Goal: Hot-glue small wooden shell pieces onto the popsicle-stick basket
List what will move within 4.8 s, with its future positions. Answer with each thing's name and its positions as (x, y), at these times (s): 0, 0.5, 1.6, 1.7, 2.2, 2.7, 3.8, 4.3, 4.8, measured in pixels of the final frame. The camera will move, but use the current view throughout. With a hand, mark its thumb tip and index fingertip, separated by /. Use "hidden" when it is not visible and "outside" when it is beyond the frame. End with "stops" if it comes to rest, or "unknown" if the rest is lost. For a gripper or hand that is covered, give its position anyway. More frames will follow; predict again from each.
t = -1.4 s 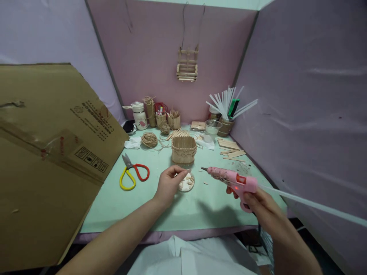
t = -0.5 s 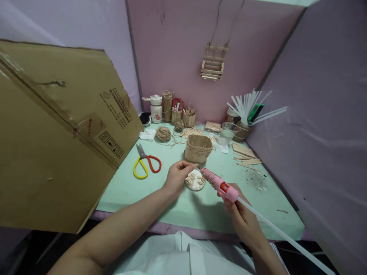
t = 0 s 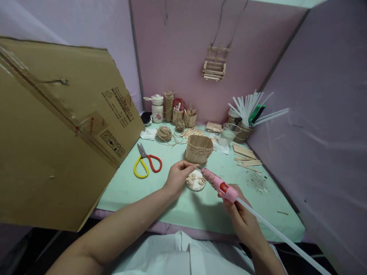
pink hot glue gun: (223, 188) (221, 187) (242, 185) (247, 184) stops
small wooden shell piece: (197, 166) (197, 164) (208, 182) (207, 183) (213, 165) (203, 151) (203, 142) (201, 142) (200, 142)
left hand: (198, 165)/(195, 168) (197, 164)/(194, 167) (207, 184)/(203, 187) (206, 185)/(204, 187) (194, 166)/(192, 162) (194, 161)/(187, 132) (200, 154)/(196, 142) (200, 154)/(194, 142) unknown
right hand: (226, 199)/(217, 190) (224, 196)/(217, 187) (212, 180)/(207, 183) (212, 182)/(207, 187) (215, 163)/(214, 167) (205, 151)/(203, 153) (205, 142)/(204, 144) (203, 142)/(202, 142) (201, 142)/(200, 141)

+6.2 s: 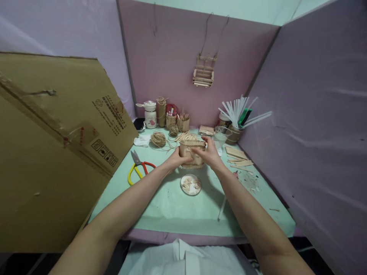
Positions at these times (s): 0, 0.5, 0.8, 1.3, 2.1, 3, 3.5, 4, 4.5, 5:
left hand: (193, 159)/(187, 147) (192, 159)/(186, 146) (189, 160)/(185, 144) (185, 164)/(180, 144) (180, 161)/(183, 159) (184, 172)/(187, 171) (191, 170)/(190, 171) (186, 175)/(186, 174) (186, 178)/(186, 180) (194, 165)/(192, 168)
right hand: (193, 148)/(200, 137) (195, 147)/(203, 137) (210, 153)/(215, 143) (228, 176)/(228, 169) (200, 177)/(197, 178) (192, 176)/(190, 178) (197, 167)/(194, 167) (200, 165)/(199, 167) (202, 166)/(200, 168) (198, 166)/(196, 168)

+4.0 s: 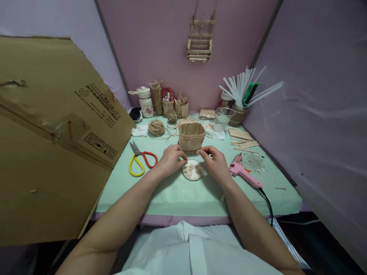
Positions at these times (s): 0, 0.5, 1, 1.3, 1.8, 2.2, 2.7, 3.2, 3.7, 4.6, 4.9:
small wooden shell piece: (198, 151) (199, 152) (195, 153) (194, 153) (195, 153) (196, 154) (198, 153) (199, 160) hidden hidden hidden
left hand: (187, 161)/(187, 161) (187, 165)/(187, 166) (193, 151)/(191, 154) (194, 152)/(192, 154) (195, 152)/(193, 154) (196, 153)/(193, 155) (192, 154)/(190, 155) (188, 157)/(188, 158) (186, 152)/(185, 153) (190, 150)/(189, 152) (192, 151)/(189, 152)
right hand: (200, 150)/(200, 153) (202, 151)/(201, 154) (197, 151)/(196, 154) (197, 152)/(196, 155) (197, 152)/(197, 155) (198, 152)/(197, 155) (200, 152)/(199, 155) (201, 158)/(199, 161) (194, 162)/(191, 164) (192, 150)/(193, 151) (192, 150)/(193, 150)

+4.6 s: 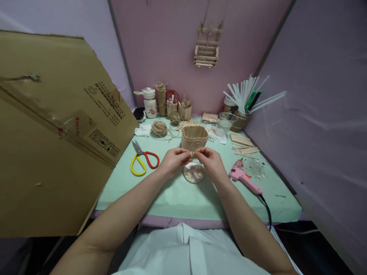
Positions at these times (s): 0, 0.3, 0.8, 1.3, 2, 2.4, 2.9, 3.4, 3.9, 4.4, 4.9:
small wooden shell piece: (192, 154) (192, 154) (193, 155) (192, 155) (193, 156) (193, 155) (198, 156) (200, 158) (200, 160) (197, 155) (196, 154)
small wooden shell piece: (194, 154) (194, 154) (194, 155) (195, 155) (201, 190) (200, 197) stops
left hand: (193, 152)/(192, 154) (195, 153)/(192, 154) (195, 153)/(192, 154) (195, 154)/(192, 154) (195, 154)/(192, 155) (195, 154)/(193, 154) (199, 157)/(198, 157) (201, 158)/(199, 157) (201, 159)/(199, 159) (197, 154)/(194, 155) (196, 154)/(194, 154)
right hand: (195, 153)/(195, 154) (195, 153)/(195, 153) (195, 153)/(195, 153) (195, 154)/(195, 155) (203, 186)/(202, 190) (226, 176)/(222, 173) (210, 165)/(209, 167) (204, 161)/(203, 165) (203, 162)/(201, 167) (238, 176)/(242, 172) (242, 174)/(237, 172)

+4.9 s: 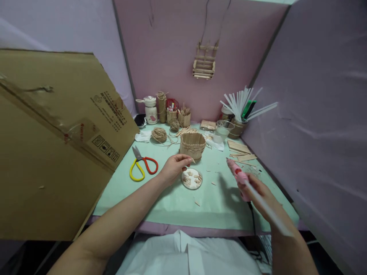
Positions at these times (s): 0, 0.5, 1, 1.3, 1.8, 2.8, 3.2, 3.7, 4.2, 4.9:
pink hot glue gun: (240, 177) (225, 178) (224, 178) (224, 178) (225, 178) (224, 178) (239, 177) (239, 183) stops
small wooden shell piece: (194, 160) (194, 163) (195, 165) (195, 165) (195, 165) (194, 163) (194, 162) (194, 166) (195, 167) (192, 167)
small wooden shell piece: (197, 203) (197, 203) (197, 203) (197, 203) (197, 203) (197, 203) (197, 203) (197, 203) (195, 203) (195, 167)
left hand: (193, 160)/(192, 161) (196, 163)/(194, 164) (197, 164)/(195, 166) (197, 165)/(194, 166) (197, 164)/(195, 165) (196, 163)/(194, 164) (195, 162)/(193, 163) (196, 166)/(194, 167) (196, 167)/(195, 169) (190, 168)/(191, 169)
right hand: (238, 181)/(234, 179) (228, 181)/(219, 187) (228, 181)/(218, 186) (228, 181)/(218, 186) (228, 181)/(218, 185) (227, 182)/(215, 184) (236, 181)/(238, 179) (215, 193)/(211, 193) (201, 199)/(197, 203) (196, 167)/(195, 168)

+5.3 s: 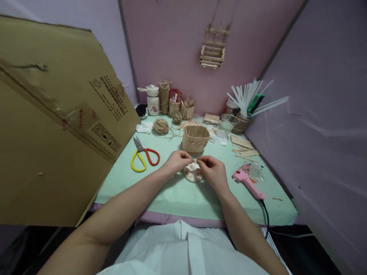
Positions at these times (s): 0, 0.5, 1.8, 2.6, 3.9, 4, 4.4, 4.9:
left hand: (193, 161)/(193, 162) (192, 161)/(192, 162) (193, 162)/(194, 162) (195, 162)/(196, 162) (199, 161)/(197, 163) stops

